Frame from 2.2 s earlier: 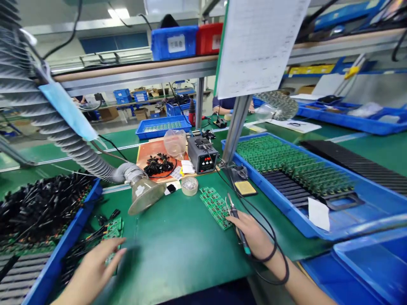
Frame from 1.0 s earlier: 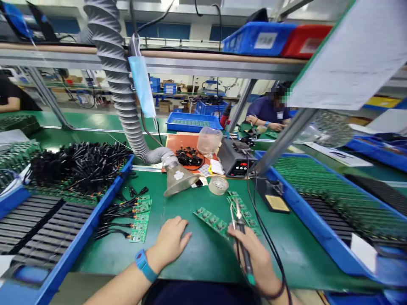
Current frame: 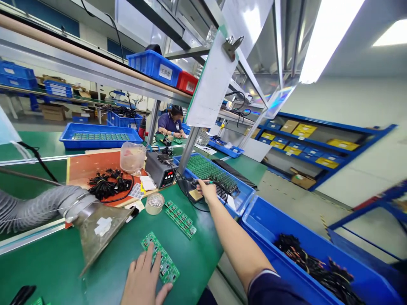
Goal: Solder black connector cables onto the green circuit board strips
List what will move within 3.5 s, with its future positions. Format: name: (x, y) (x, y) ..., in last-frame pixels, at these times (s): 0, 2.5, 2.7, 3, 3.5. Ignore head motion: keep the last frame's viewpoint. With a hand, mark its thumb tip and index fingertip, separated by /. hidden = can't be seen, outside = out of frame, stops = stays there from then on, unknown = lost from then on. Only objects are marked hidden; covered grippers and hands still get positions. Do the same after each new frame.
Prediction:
black and green soldering iron: (213, 186) (201, 187) stops
bundle of black connector cables: hidden hidden (255, 279) (197, 301) outside
left hand: (164, 280)/(162, 255) outside/(183, 288) outside/(189, 270) (202, 279)/(200, 284) (196, 283)/(210, 279)

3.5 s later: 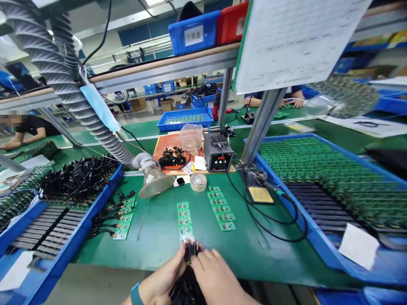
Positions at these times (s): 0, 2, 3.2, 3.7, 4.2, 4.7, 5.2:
bundle of black connector cables: (189, 275) (181, 252) (172, 256) (125, 226) (119, 184) (133, 185) (130, 186)
left hand: (184, 243)/(207, 258) (174, 246)/(187, 255) (181, 271)/(181, 262) (132, 224)/(138, 218) (122, 188)/(128, 181) (139, 190)/(136, 180) (144, 178)/(141, 177)
right hand: (196, 263)/(192, 264) (196, 250)/(194, 257) (174, 239)/(180, 243) (184, 172)/(190, 177) (180, 134)/(183, 132) (197, 189)/(194, 188) (180, 222)/(175, 201)

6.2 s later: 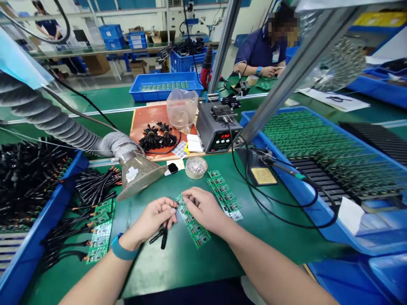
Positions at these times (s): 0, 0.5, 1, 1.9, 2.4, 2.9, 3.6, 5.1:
single black connector cable: (163, 229) (164, 229) (165, 226) (167, 221) (165, 226) (167, 222) (163, 230) (165, 222)
left hand: (178, 208)/(175, 209) (180, 216)/(175, 212) (174, 207)/(176, 211) (176, 210)/(175, 215) (175, 209)/(176, 214) (176, 214)/(178, 221) (180, 217)/(173, 223) (177, 214)/(174, 218)
right hand: (185, 201)/(179, 199) (179, 209)/(181, 214) (175, 206)/(177, 208) (176, 209)/(179, 212) (174, 210)/(179, 213) (177, 211)/(178, 215) (180, 217)/(180, 221) (174, 214)/(178, 217)

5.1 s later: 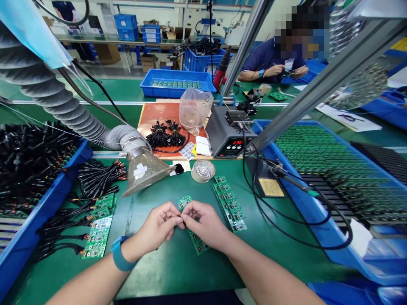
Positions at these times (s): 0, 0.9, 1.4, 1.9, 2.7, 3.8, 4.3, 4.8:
black and green soldering iron: (298, 184) (298, 184) (315, 197) (281, 213) (220, 243) (223, 245) (222, 243) (217, 245)
single black connector cable: (170, 224) (168, 211) (167, 212) (167, 218) (171, 214) stops
left hand: (184, 217)/(178, 220) (175, 209)/(176, 208) (173, 208)/(175, 209) (175, 208)/(174, 213) stops
right hand: (180, 217)/(184, 220) (279, 184)/(274, 191) (323, 187)/(303, 187) unknown

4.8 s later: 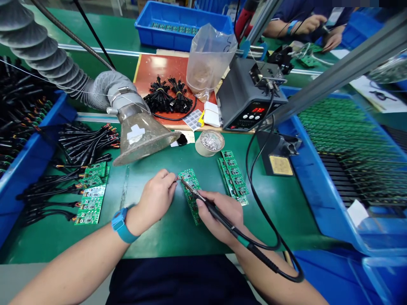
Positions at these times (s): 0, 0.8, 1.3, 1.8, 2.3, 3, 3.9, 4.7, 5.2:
black and green soldering iron: (221, 219) (237, 201) (231, 203) (226, 203) (225, 204) (231, 204) (229, 205) stops
single black connector cable: (172, 186) (168, 191) (172, 185) (170, 183) (170, 184) (164, 193) (159, 188) stops
left hand: (175, 181)/(175, 186) (175, 182)/(174, 186) (176, 183)/(178, 183) (176, 182)/(180, 182) (176, 182)/(179, 181) (176, 181)/(180, 176) stops
right hand: (201, 199)/(198, 195) (208, 185)/(206, 186) (201, 186)/(200, 188) (199, 186)/(198, 188) (199, 187)/(198, 188) (204, 186)/(203, 188) stops

